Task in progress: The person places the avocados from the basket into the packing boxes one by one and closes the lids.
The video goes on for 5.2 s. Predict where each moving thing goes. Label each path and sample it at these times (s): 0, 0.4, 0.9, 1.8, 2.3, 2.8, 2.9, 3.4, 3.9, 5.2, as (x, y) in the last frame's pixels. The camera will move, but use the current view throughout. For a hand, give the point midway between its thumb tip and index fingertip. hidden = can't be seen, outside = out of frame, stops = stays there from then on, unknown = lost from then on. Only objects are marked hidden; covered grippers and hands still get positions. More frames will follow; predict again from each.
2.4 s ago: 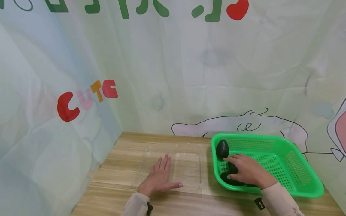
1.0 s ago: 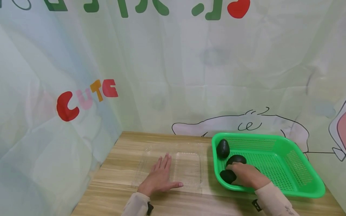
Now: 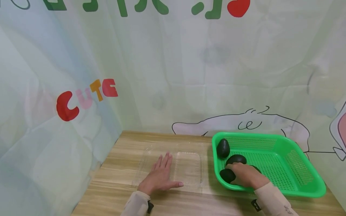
dark green avocado: (228, 175) (228, 175) (228, 175) (228, 176) (229, 174) (230, 172) (231, 171) (233, 166) (234, 163) (233, 162)
right hand: (220, 175) (220, 175) (220, 175) (220, 175) (221, 175) (222, 173) (222, 171) (223, 165) (223, 160) (222, 158)

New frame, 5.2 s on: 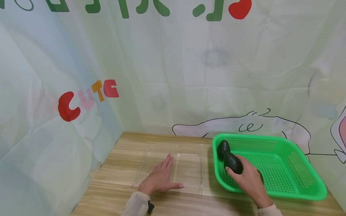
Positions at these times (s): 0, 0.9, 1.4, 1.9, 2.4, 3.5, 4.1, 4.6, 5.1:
dark green avocado: (233, 163) (231, 163) (231, 164) (229, 163) (226, 163) (220, 162) (214, 163) (209, 164) (205, 165)
right hand: (222, 159) (220, 159) (220, 159) (218, 159) (216, 158) (210, 158) (205, 160) (200, 160) (196, 161)

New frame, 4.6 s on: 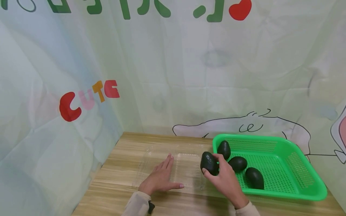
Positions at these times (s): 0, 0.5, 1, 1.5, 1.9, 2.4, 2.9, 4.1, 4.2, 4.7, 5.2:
dark green avocado: (210, 164) (206, 165) (202, 167) (198, 168) (195, 171) (191, 174) (189, 179) (192, 179) stops
right hand: (200, 160) (196, 162) (194, 163) (190, 166) (187, 169) (184, 172) (183, 173) (190, 168) (191, 167) (197, 163) (201, 162)

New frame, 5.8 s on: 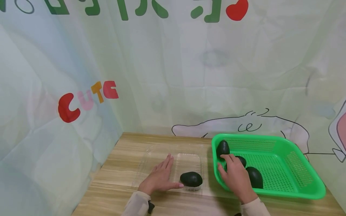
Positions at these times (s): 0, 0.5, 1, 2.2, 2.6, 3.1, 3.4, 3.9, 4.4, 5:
dark green avocado: (255, 178) (253, 175) (251, 173) (248, 166) (242, 163) (231, 159) (220, 159) (211, 159) (203, 161) (195, 167)
right hand: (212, 159) (229, 159) (240, 170) (239, 166) (235, 161) (222, 158) (212, 157) (202, 156) (194, 158) (185, 164)

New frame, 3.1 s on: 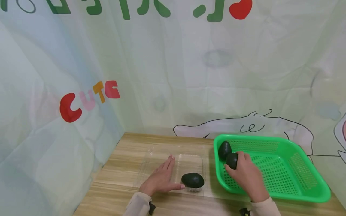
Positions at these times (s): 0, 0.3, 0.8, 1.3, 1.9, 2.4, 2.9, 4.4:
dark green avocado: (234, 161) (223, 161) (213, 160) (204, 162) (196, 168) (191, 169) (187, 170) (181, 174)
right hand: (225, 159) (214, 158) (204, 157) (195, 158) (186, 164) (182, 165) (179, 167) (173, 172)

